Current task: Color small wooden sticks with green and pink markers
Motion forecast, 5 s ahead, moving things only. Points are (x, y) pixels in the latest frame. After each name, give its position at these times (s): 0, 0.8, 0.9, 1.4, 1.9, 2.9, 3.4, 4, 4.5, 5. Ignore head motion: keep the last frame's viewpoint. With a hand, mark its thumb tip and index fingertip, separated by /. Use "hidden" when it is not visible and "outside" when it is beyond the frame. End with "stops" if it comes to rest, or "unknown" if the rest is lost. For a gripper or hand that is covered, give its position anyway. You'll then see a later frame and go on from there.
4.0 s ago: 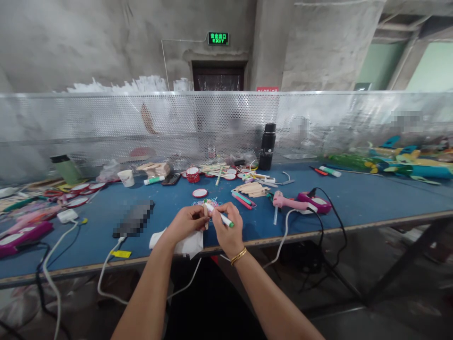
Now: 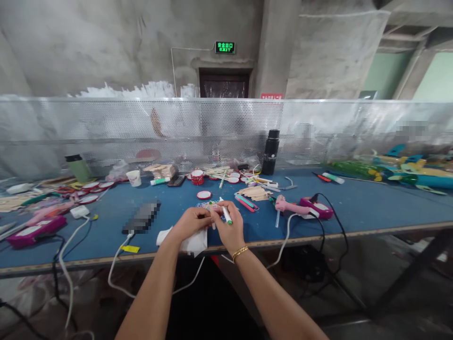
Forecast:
right hand: (214, 211)/(216, 206) (222, 210)/(219, 210) (223, 210)/(221, 210) (222, 210)/(222, 216) stops

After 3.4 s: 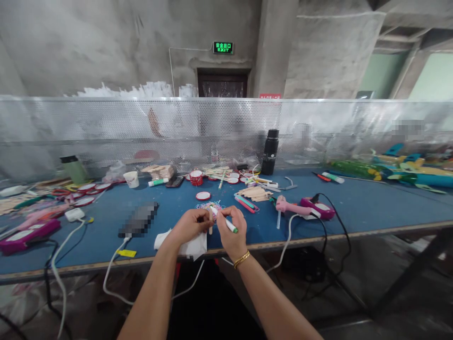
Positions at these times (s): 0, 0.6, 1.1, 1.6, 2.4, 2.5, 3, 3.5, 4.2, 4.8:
white marker with green end: (225, 220) (225, 220) (225, 220) (225, 219) (224, 220) (225, 220) (225, 218) (227, 217) (233, 208) (239, 207)
small wooden stick: (210, 219) (210, 219) (210, 220) (210, 219) (210, 220) (209, 220) (209, 219) (209, 219) (208, 212) (191, 210)
left hand: (215, 223)/(205, 227) (215, 221)/(205, 226) (215, 221)/(205, 226) (216, 222)/(205, 227) (215, 222)/(204, 227) (215, 222)/(204, 227) (215, 223)/(205, 227) (215, 220)/(205, 226) (213, 215)/(207, 220) (197, 212)/(193, 217)
right hand: (220, 212)/(220, 220) (220, 213)/(221, 217) (220, 212)/(221, 219) (221, 212)/(221, 217) (221, 212)/(221, 219) (221, 212)/(222, 219) (221, 212)/(222, 219) (220, 212)/(219, 210) (228, 204)/(228, 203) (233, 200)/(234, 201)

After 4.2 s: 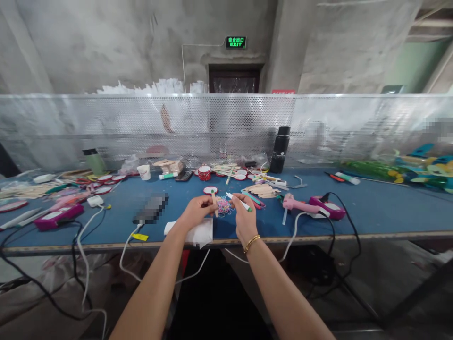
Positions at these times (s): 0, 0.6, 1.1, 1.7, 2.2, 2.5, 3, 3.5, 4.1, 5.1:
white marker with green end: (239, 201) (245, 200) (244, 200) (232, 208) (247, 200) (237, 190) (233, 194) (235, 196) (237, 198) (232, 199)
small wooden stick: (214, 204) (198, 201) (184, 205) (198, 201) (201, 200) (207, 201) (212, 189) (216, 197) stops
white tissue: (195, 232) (195, 232) (198, 230) (213, 221) (223, 226) (220, 234) stops
left hand: (219, 207)/(214, 211) (204, 203)/(200, 208) (190, 203)/(186, 208) (205, 200)/(202, 206) (205, 200)/(206, 206) (211, 202)/(210, 209) (216, 188)/(218, 194) (221, 200)/(221, 205) stops
right hand: (234, 197)/(234, 197) (239, 193)/(240, 195) (238, 194)/(238, 195) (228, 201)/(227, 202) (241, 195)/(241, 195) (232, 184)/(232, 185) (230, 190)/(231, 189) unknown

